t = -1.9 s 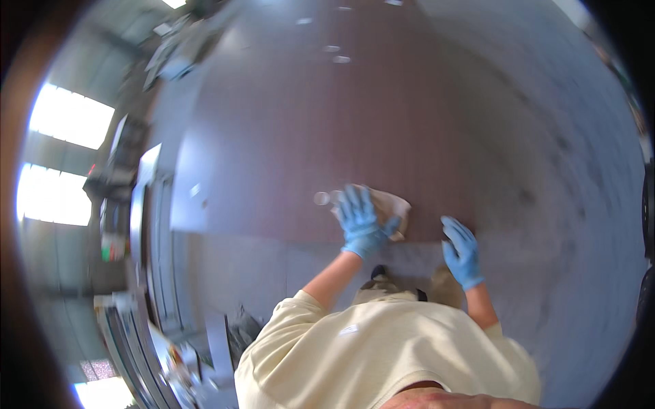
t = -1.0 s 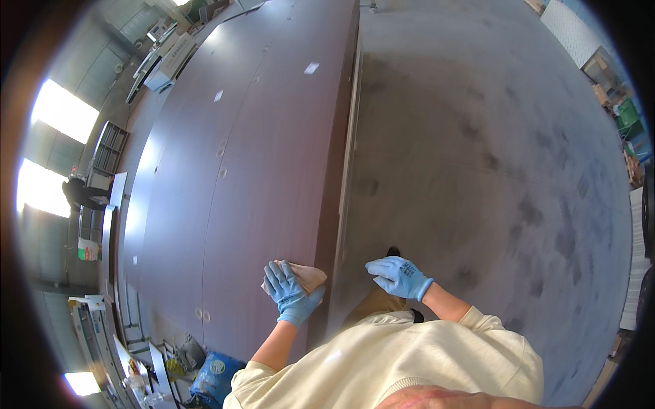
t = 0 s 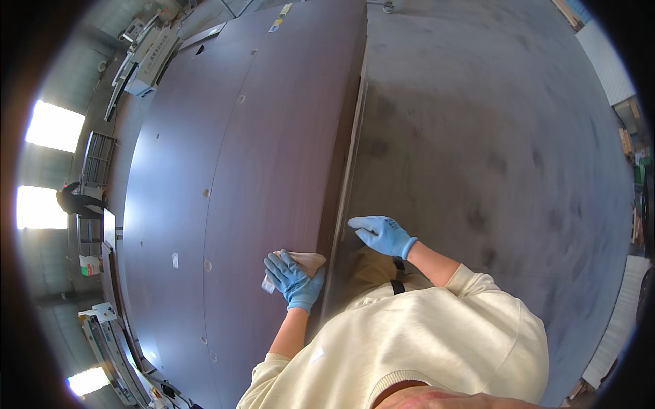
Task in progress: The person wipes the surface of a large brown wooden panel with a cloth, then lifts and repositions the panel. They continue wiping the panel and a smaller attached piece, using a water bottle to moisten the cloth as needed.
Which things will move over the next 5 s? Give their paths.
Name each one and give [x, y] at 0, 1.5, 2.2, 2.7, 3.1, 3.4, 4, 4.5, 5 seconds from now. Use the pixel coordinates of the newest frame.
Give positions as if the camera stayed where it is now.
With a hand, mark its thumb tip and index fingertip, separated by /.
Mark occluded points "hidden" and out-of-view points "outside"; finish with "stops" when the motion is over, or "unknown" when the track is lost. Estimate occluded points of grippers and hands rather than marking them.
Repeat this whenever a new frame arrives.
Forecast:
beige wiping cloth: [303, 265] [287, 263] [245, 395] [227, 358] [260, 263] [226, 326] outside [198, 294] [238, 283]
left hand: [321, 270]/[280, 249] [302, 272]/[275, 244] [257, 397]/[235, 388] [239, 363]/[210, 347] [275, 275]/[245, 243] [241, 336]/[210, 315] outside [212, 289]/[187, 280] [267, 300]/[242, 273]
right hand: [358, 229]/[352, 222] [346, 313]/[342, 306] [288, 329]/[291, 323] [307, 315]/[309, 309] [347, 306]/[345, 299] [337, 308]/[336, 302] [319, 325]/[323, 320] [349, 308]/[351, 307] [365, 314]/[366, 312]

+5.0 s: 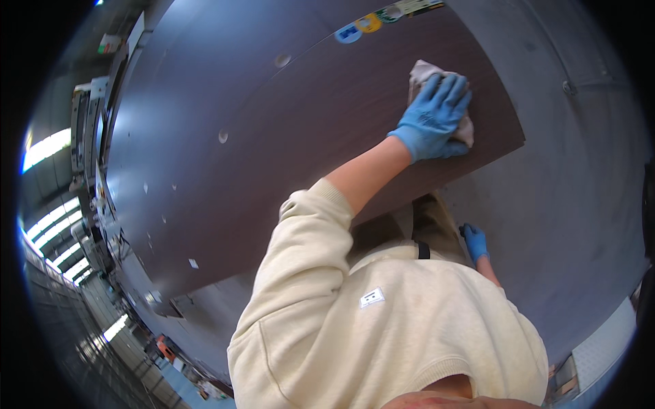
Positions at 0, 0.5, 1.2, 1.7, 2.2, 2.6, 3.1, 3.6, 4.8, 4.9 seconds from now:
beige wiping cloth: [440, 97] [257, 244] [443, 115] [480, 62] [421, 141] [246, 248] [305, 164] [183, 172] [329, 25] [328, 26]
left hand: [465, 150]/[469, 93] [280, 258]/[249, 229] [463, 161]/[469, 112] [497, 96]/[503, 62] [448, 184]/[451, 136] [262, 238]/[231, 235] [340, 187]/[320, 155] [194, 156]/[174, 156] [358, 47]/[355, 23] [358, 48]/[355, 23]
right hand: [465, 226]/[462, 224] [421, 210]/[424, 204] [467, 223]/[464, 224] [478, 217]/[474, 217] [479, 204]/[476, 204] [459, 204]/[458, 204] [407, 217]/[409, 213] [415, 199]/[418, 192] [400, 213]/[402, 212] [401, 213]/[402, 211]

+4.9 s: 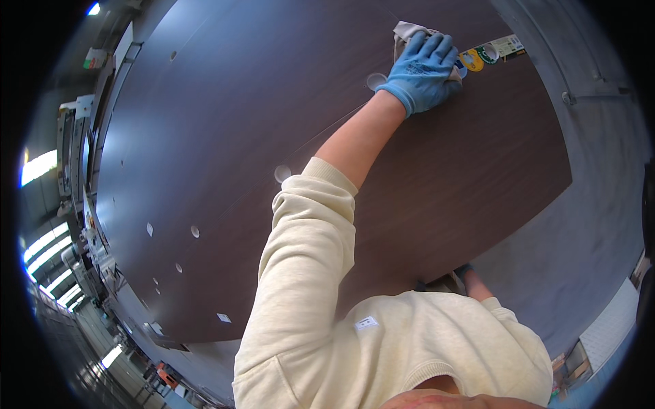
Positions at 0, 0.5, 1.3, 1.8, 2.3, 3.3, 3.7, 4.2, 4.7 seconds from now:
beige wiping cloth: [423, 45] [340, 235] [228, 364] [222, 393] [224, 386] [167, 351] [148, 335] [132, 314] [122, 299]
left hand: [460, 80]/[454, 49] [378, 258]/[370, 231] [226, 375]/[222, 364] [220, 396]/[212, 386] [223, 392]/[213, 384] [167, 353]/[167, 349] [148, 337]/[148, 332] [131, 316]/[133, 312] [121, 301]/[123, 296]
right hand: [449, 239]/[447, 236] [452, 232]/[450, 229] [322, 320]/[326, 305] [211, 382]/[209, 373] [222, 382]/[223, 377] [165, 351]/[166, 346] [149, 337]/[149, 330] [131, 316]/[132, 312] [122, 301]/[122, 294]

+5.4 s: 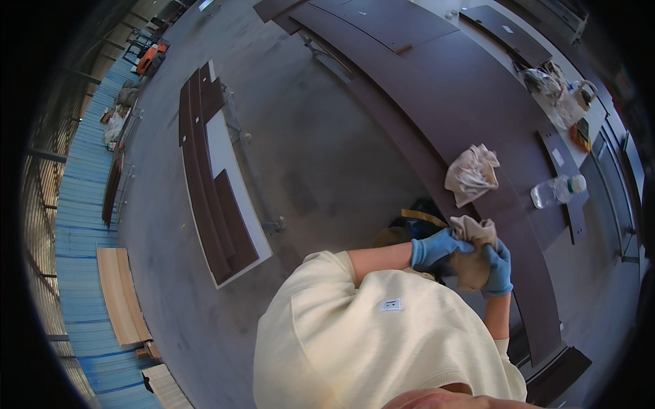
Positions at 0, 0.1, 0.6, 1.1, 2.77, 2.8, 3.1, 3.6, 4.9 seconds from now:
beige wiping cloth: [473, 251] [477, 230] [496, 248] [504, 237] [543, 282] [550, 299] [538, 356] [544, 297] [428, 99]
crumpled off-white rag: [472, 174] [472, 174] [478, 178] [476, 89] [488, 92] stops
left hand: [471, 248]/[477, 238] [467, 223]/[472, 215] [474, 176]/[479, 155] [476, 86]/[472, 75] [452, 118]/[447, 101] [451, 117]/[447, 100] [448, 118]/[445, 101] [455, 128]/[454, 110] [305, 53]/[311, 57]
right hand: [486, 247]/[481, 236] [493, 229]/[488, 218] [509, 262]/[508, 252] [514, 249]/[513, 244] [534, 287]/[546, 281] [539, 300]/[549, 295] [529, 348]/[537, 355] [527, 297]/[542, 297] [411, 100]/[434, 97]

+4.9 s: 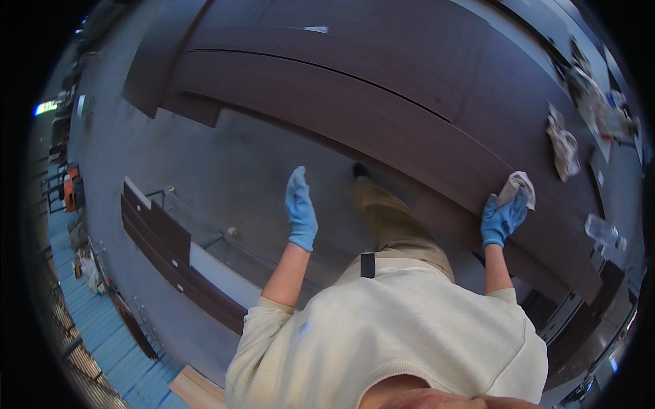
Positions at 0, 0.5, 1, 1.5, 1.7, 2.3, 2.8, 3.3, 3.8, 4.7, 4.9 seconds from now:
beige wiping cloth: [517, 192] [287, 74] [184, 63] [225, 83] [341, 88] [253, 60] [358, 68] [343, 55] [340, 51] [324, 44] [338, 48]
left hand: [295, 179]/[298, 168] [203, 158]/[215, 158] [168, 143]/[178, 143] [173, 110]/[176, 106] [185, 106]/[187, 101] [189, 100]/[192, 94] [205, 75]/[200, 64] stops
right hand: [493, 193]/[521, 185] [266, 105]/[283, 80] [181, 79]/[179, 64] [228, 102]/[220, 85] [325, 108]/[336, 83] [247, 75]/[248, 59] [321, 82]/[361, 62] [315, 77]/[353, 50] [313, 74]/[346, 43] [302, 71]/[327, 35] [313, 72]/[340, 38]

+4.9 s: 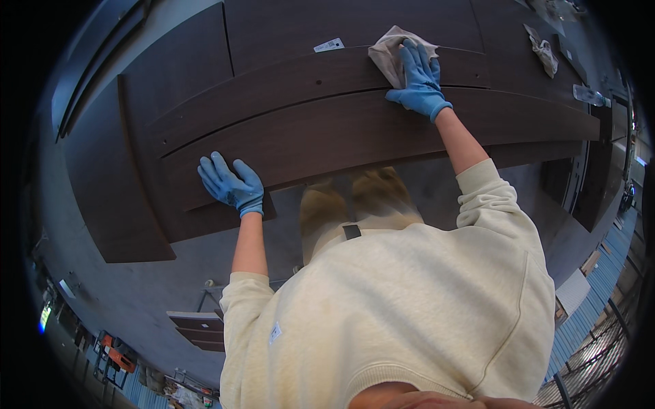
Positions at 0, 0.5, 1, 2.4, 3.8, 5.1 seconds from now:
beige wiping cloth: [400, 55] [388, 54] [388, 53] [424, 52] [474, 81] [485, 94]
narrow brown wooden strip with drilled holes: [318, 76] [318, 76] [318, 76] [316, 80] outside outside
left hand: [237, 162]/[215, 152] [238, 161]/[215, 152] [237, 161]/[215, 153] [288, 120]/[272, 67] outside [171, 176]/[162, 198]
right hand: [382, 90]/[395, 43] [381, 92]/[390, 43] [380, 91]/[387, 42] [420, 74]/[422, 53] [469, 101]/[477, 82] [464, 108]/[482, 90]

